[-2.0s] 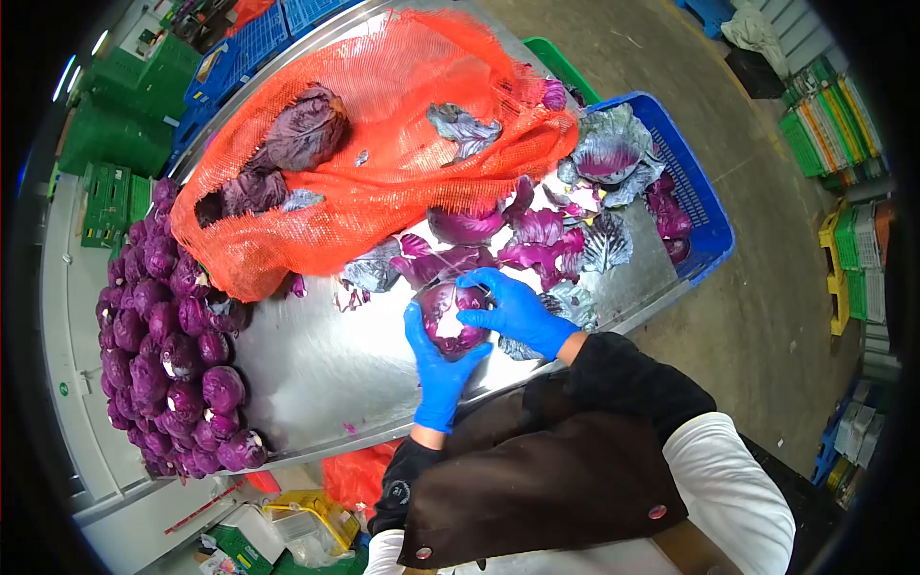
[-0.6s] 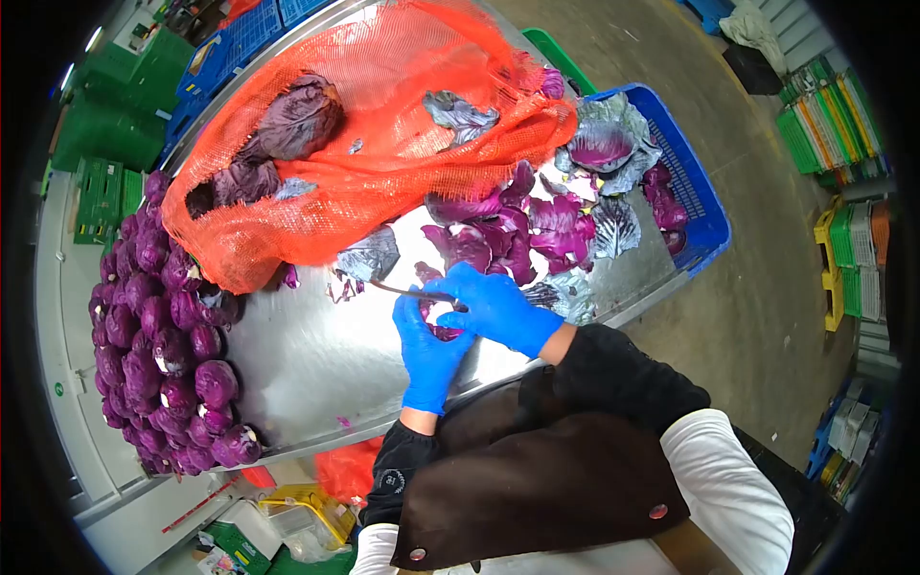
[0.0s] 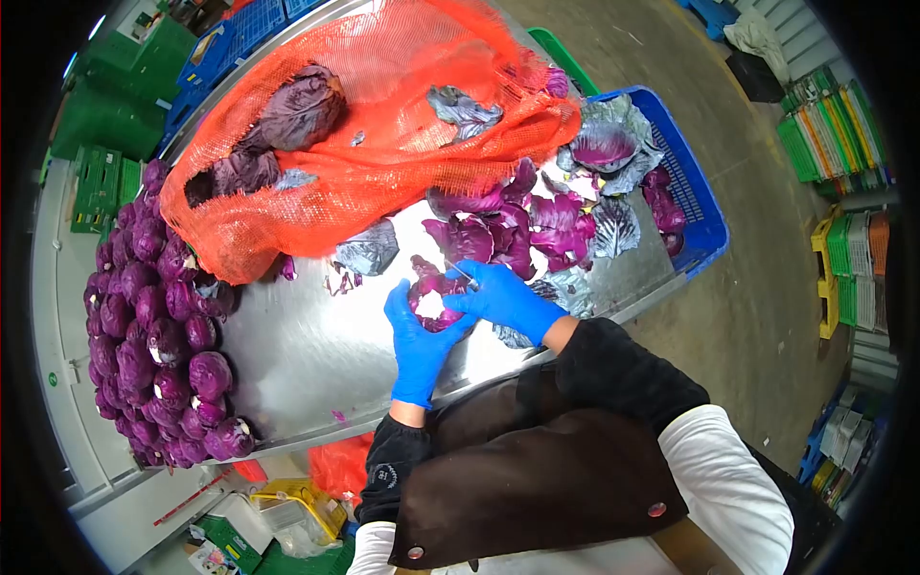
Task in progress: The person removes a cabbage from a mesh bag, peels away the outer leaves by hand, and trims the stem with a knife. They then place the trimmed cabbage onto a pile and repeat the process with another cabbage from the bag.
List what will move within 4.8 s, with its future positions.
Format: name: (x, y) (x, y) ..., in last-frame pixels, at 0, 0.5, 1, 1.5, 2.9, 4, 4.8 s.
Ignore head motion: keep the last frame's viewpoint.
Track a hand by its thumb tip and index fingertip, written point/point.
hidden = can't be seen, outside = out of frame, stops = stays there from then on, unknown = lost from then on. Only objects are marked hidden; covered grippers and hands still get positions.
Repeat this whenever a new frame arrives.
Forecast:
small red cabbage: (436, 302) (404, 308) (434, 317) (422, 329) hidden hidden hidden
leafy red cabbage: (300, 109) (300, 109) (300, 109) (300, 109) (300, 109) (294, 184) (434, 295)
curved knife: (463, 275) (505, 241) (493, 259) (456, 257) (471, 236) (391, 135) (495, 306)
left hand: (472, 322)/(405, 284) (393, 319)/(368, 299) (398, 324)/(399, 295) (460, 332)/(440, 298) (148, 247)/(164, 215) (287, 230)/(251, 219) (449, 301)/(392, 274)
right hand: (450, 303)/(457, 273) (512, 279)/(507, 262) (487, 301)/(485, 275) (470, 312)/(462, 291) (457, 267)/(455, 257) (352, 202)/(370, 149) (493, 321)/(496, 312)

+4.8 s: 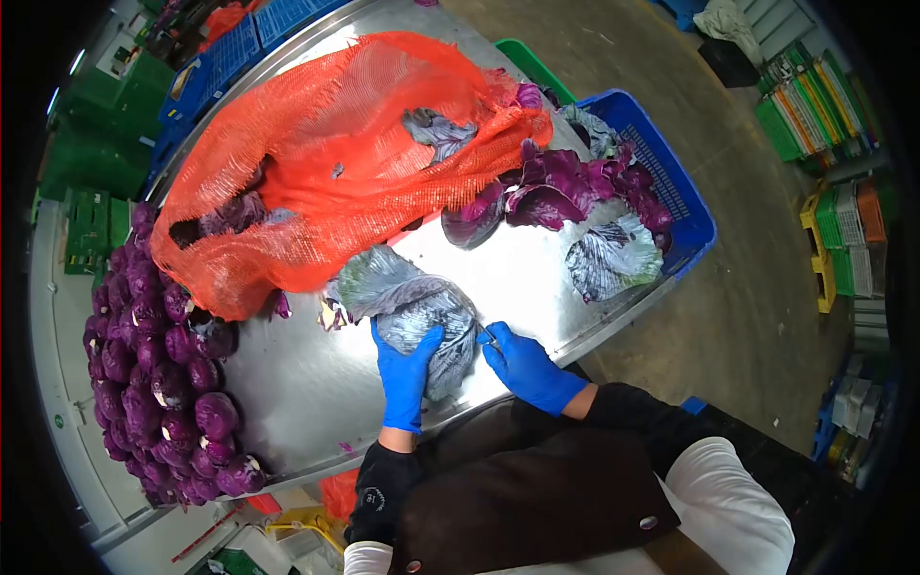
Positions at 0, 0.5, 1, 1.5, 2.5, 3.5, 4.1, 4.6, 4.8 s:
leafy red cabbage: (425, 328) (423, 315) (433, 327) (427, 312) (428, 315) (438, 316) (443, 297) (452, 309) (435, 319)
curved knife: (486, 333) (479, 326) (493, 314) (574, 273) hidden hidden (453, 271) (459, 234) (478, 224)
left hand: (440, 333)/(382, 310) (442, 327)/(384, 306) (411, 366)/(389, 339) (428, 329)/(376, 305) (449, 352)/(391, 290) (459, 349)/(396, 297) (474, 317)/(398, 279) (473, 347)/(405, 293) (456, 353)/(396, 303)
right hand: (484, 348)/(487, 339) (479, 336)/(489, 323) (491, 334)/(489, 290) (549, 285)/(549, 284) (466, 270)/(478, 255) (481, 235)/(491, 229) (467, 300)/(473, 249) (457, 245)/(475, 237) (462, 247)/(483, 218)

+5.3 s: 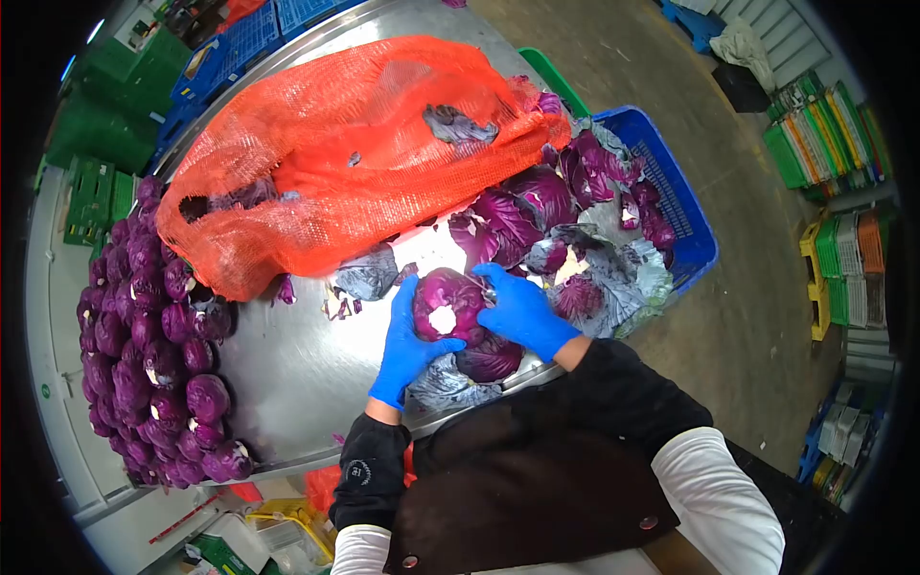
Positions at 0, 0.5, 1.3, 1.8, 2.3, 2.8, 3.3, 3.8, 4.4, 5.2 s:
leafy red cabbage: (448, 306) (455, 291) (448, 269) (439, 292) (435, 284) (433, 285) (436, 282) (437, 281) (418, 280) (402, 347)
curved knife: (484, 292) hidden hidden hidden (434, 271) (432, 254) (493, 253) (542, 253) (510, 248) (468, 302)
left hand: (463, 344)/(412, 278) (450, 311)/(397, 268) (489, 303)/(418, 252) (471, 325)/(396, 280) (449, 316)/(398, 267) (445, 316)/(407, 255) (449, 302)/(397, 264) (451, 292)/(396, 264) (440, 288)/(392, 258) (339, 342)/(379, 316)
right hand: (480, 315)/(481, 272) (463, 280)/(466, 245) (465, 263)/(470, 235) (455, 266)/(487, 220) (460, 287)/(445, 252) (453, 283)/(455, 265) (519, 283)/(516, 286) (529, 279)/(519, 299) (486, 280)/(493, 284) (442, 317)/(448, 278)

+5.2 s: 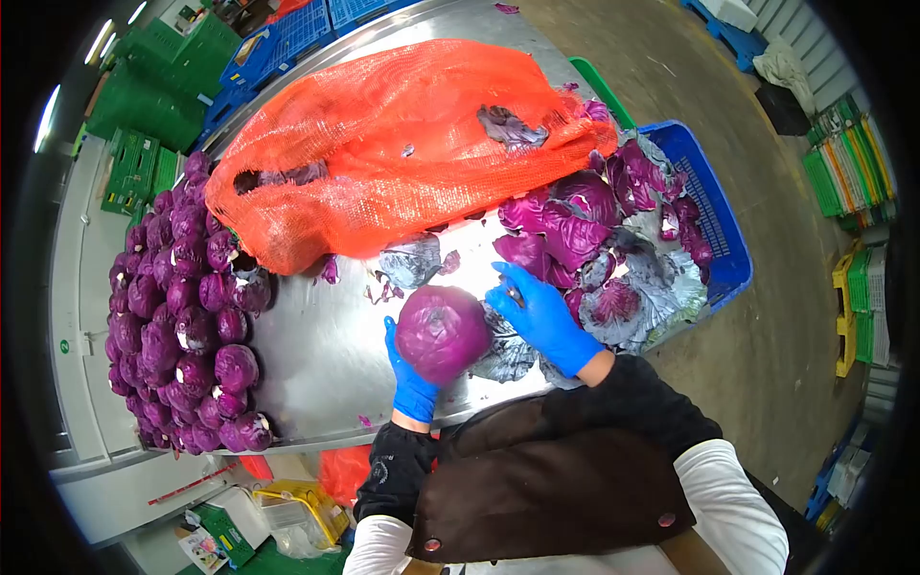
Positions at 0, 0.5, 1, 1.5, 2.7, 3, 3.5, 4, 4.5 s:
leafy red cabbage: (441, 332) (455, 301) (453, 276) (455, 308) (429, 333) (431, 349) (405, 357) (345, 344) (171, 298)
curved knife: (512, 292) (482, 283) (456, 276) (504, 237) (471, 298) (520, 263) (490, 263) hidden hidden
pile of loose cabbage leaves: (601, 256) (601, 256) (601, 256) (601, 256) (601, 256) (601, 256) (601, 256) (619, 227) (624, 235)
left hand: (381, 321)/(422, 300) (477, 341)/(412, 299) (488, 298)/(430, 264) (483, 335)/(421, 297) (468, 354)/(454, 322) (478, 363)/(471, 334) (424, 350)/(443, 330) (349, 345)/(373, 318) (168, 321)/(174, 289)
right hand: (486, 302)/(494, 268) (475, 303)/(484, 276) (485, 292)/(479, 255) (497, 245)/(513, 238) (467, 334)/(450, 298) (521, 304)/(522, 291) (477, 307)/(476, 303) (600, 258)/(610, 246) (595, 247)/(595, 243)

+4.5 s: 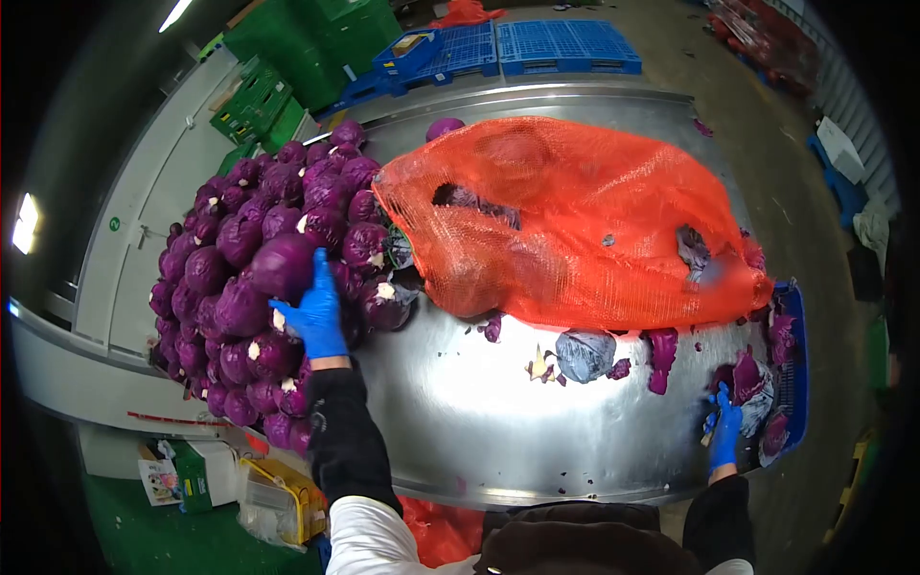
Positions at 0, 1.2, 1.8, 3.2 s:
dark red cabbage: (469, 276) (473, 267) (558, 340) (648, 411)
curved knife: hidden (507, 227) (635, 318) (677, 424)
orange mesh bag: (572, 227) (565, 264) (576, 255) (576, 255)
left hand: (273, 291)/(295, 260) (432, 293)/(424, 289) (575, 387)/(529, 321) (674, 416)/(650, 365)
right hand: (724, 390)/(722, 385) (504, 254)/(513, 235) (616, 350)/(610, 320) (673, 440)/(678, 433)

